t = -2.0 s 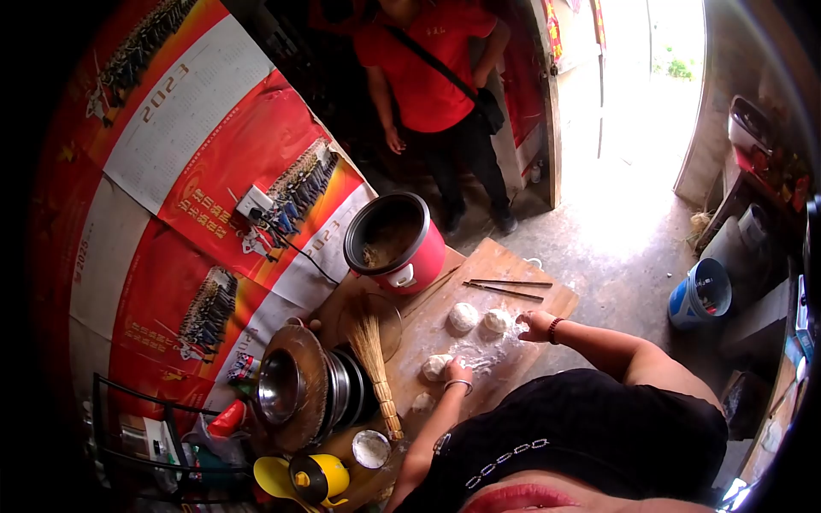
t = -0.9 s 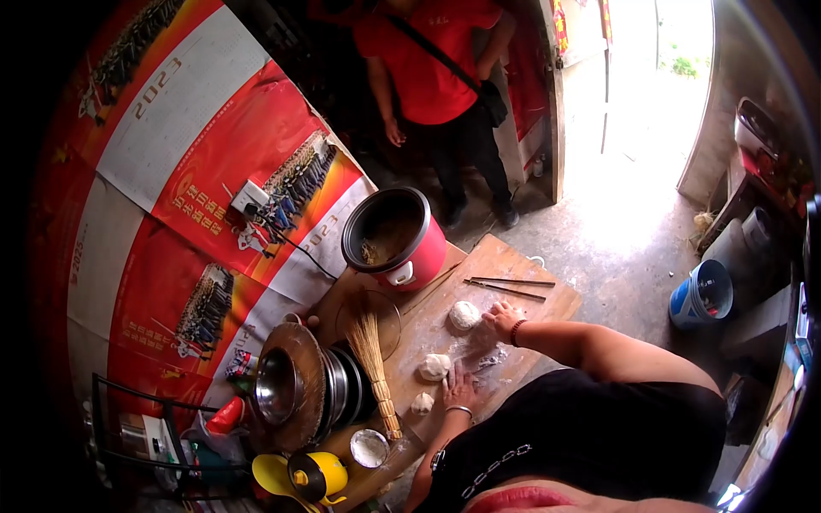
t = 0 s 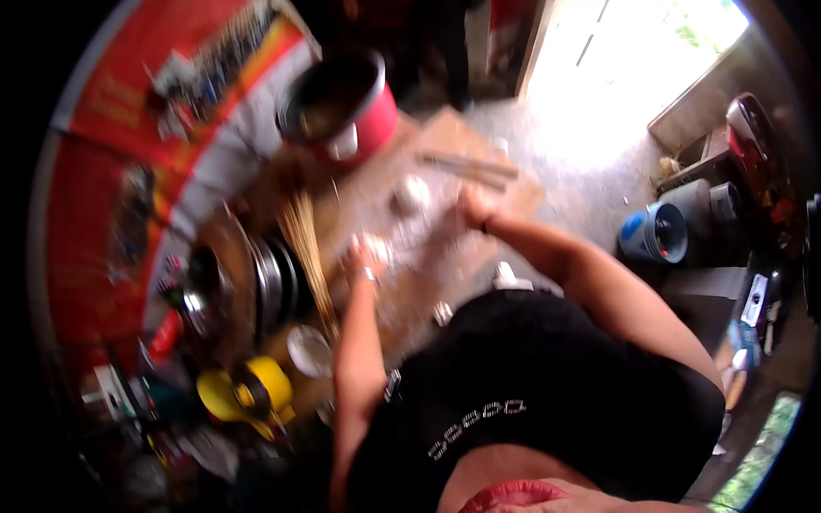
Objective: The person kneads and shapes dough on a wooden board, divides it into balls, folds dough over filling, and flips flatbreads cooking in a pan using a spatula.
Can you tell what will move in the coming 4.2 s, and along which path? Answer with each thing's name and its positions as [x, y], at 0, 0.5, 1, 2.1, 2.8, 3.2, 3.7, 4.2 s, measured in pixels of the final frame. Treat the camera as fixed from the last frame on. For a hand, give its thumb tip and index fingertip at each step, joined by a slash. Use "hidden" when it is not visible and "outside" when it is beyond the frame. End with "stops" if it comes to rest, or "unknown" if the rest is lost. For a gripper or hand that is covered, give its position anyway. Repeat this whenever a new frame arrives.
white dough ball: [433, 230] [429, 227] hidden [411, 253] [426, 253] [425, 255] [423, 258] [430, 269]
white dough ball: [369, 253] [367, 263] [352, 263] [363, 261] stops
left hand: [382, 262]/[364, 238] [380, 268]/[355, 257] [354, 252]/[352, 248] [418, 252]/[419, 254] [437, 256]/[431, 248] [445, 257]/[437, 250] [435, 259]/[436, 261] [434, 269]/[436, 268]
right hand: [456, 211]/[456, 207] [441, 225]/[424, 228] [406, 266]/[402, 260] [430, 270]/[424, 255] [441, 262]/[433, 258] [443, 268]/[442, 261] [438, 258]/[441, 253] [439, 258]/[442, 253]

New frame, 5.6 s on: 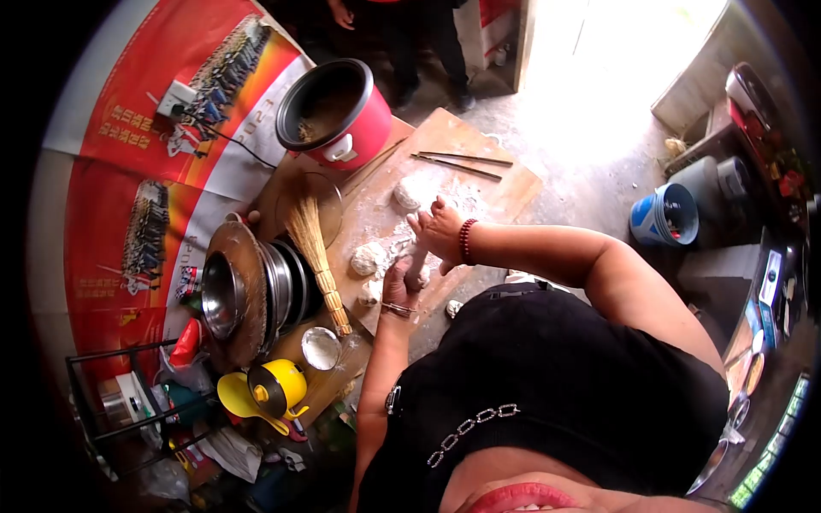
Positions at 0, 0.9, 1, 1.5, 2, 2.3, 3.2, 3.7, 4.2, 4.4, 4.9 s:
white dough ball: [418, 273] [411, 281] [406, 298] [374, 334] [366, 338] [378, 319] hidden hidden [438, 232] [430, 153] [400, 240]
white dough ball: [368, 259] [368, 259] [368, 259] [368, 259] [368, 260] [394, 250] hidden hidden hidden [433, 223] [433, 223]
left hand: [405, 258]/[413, 248] [419, 277]/[408, 266] [407, 289]/[397, 274] [359, 323]/[364, 325] [355, 329]/[350, 329] [365, 310]/[364, 309] [423, 284]/[428, 274] [440, 267]/[442, 260] [404, 262]/[399, 247] [385, 285]/[384, 266] [334, 285]/[347, 300]
right hand: [443, 270]/[413, 219] [445, 220]/[441, 217] [447, 219]/[440, 208] [424, 223]/[415, 211] [380, 267]/[370, 245] [375, 262]/[386, 259] [414, 294]/[388, 279] [447, 263]/[448, 257] [445, 248]/[437, 250] [409, 188]/[400, 162] [409, 252]/[391, 226]

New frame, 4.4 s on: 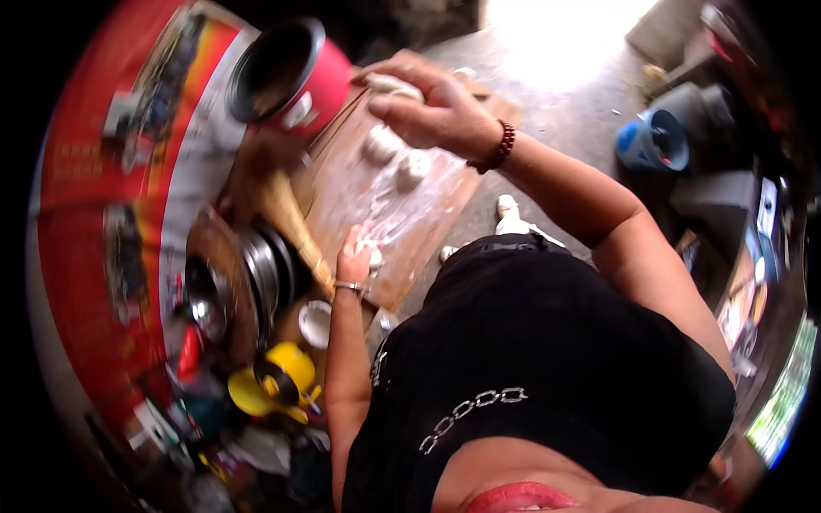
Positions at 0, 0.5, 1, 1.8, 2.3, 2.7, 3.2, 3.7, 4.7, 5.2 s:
white dough ball: [394, 88] [378, 196] [378, 196] [378, 196] hidden hidden hidden hidden hidden hidden
metal spatula with wooden handle: [746, 283] [746, 283] [746, 283] [746, 283] [746, 283] [746, 283] [754, 286] [800, 284] [805, 295] [796, 269]
left hand: [371, 247]/[366, 226] [317, 259]/[334, 271] [359, 212]/[341, 205] [550, 210]/[539, 190] [628, 134]/[622, 118] [723, 161]/[721, 150] [783, 200]/[784, 198] [796, 231]/[797, 231] [793, 235]/[792, 237] [804, 203]/[802, 202]
right hand: [375, 128]/[360, 103] [390, 206]/[366, 182] [549, 234]/[551, 203] [670, 294]/[676, 288] [723, 294]/[726, 298] [736, 301]/[733, 303] [745, 298]/[744, 303] [801, 304]/[801, 306] [804, 311]/[804, 313] [795, 286]/[797, 284]

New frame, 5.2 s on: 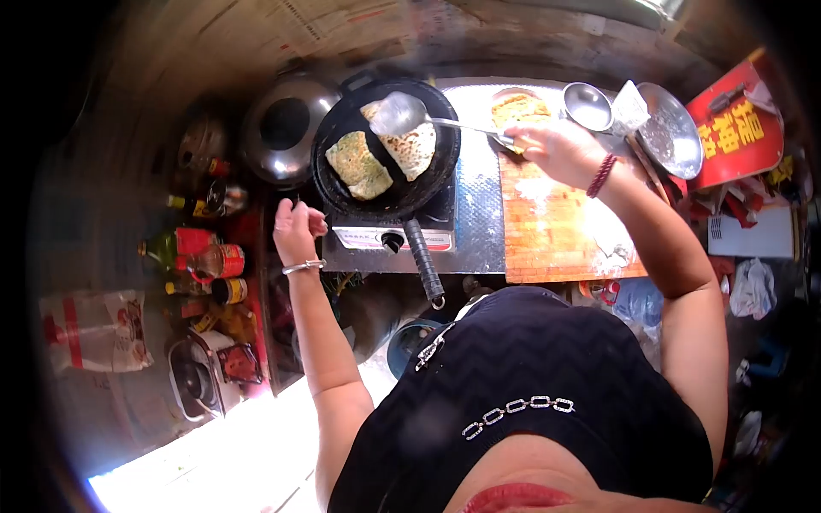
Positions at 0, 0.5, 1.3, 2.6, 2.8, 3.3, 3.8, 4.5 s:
metal spatula with wooden handle: [459, 126] [442, 155] [414, 180] [405, 206] [447, 184] [454, 174] [408, 169] [474, 215]
rectangular green-flecked flatbread: [359, 165] [359, 165] [342, 159] [360, 164] stops
left hand: [302, 204]/[300, 197] [344, 303]/[337, 297] [384, 324]/[378, 319] [405, 330]/[402, 332] [409, 331]/[406, 334] [419, 347]/[415, 348] [422, 367]/[417, 370] [411, 350]/[410, 350]
right hand: [534, 152]/[516, 135] [502, 146]/[488, 145] [459, 216]/[453, 215] [479, 260]/[460, 242] [520, 248]/[497, 229] [499, 214]/[489, 215] [433, 188]/[456, 193] [513, 230]/[519, 242]

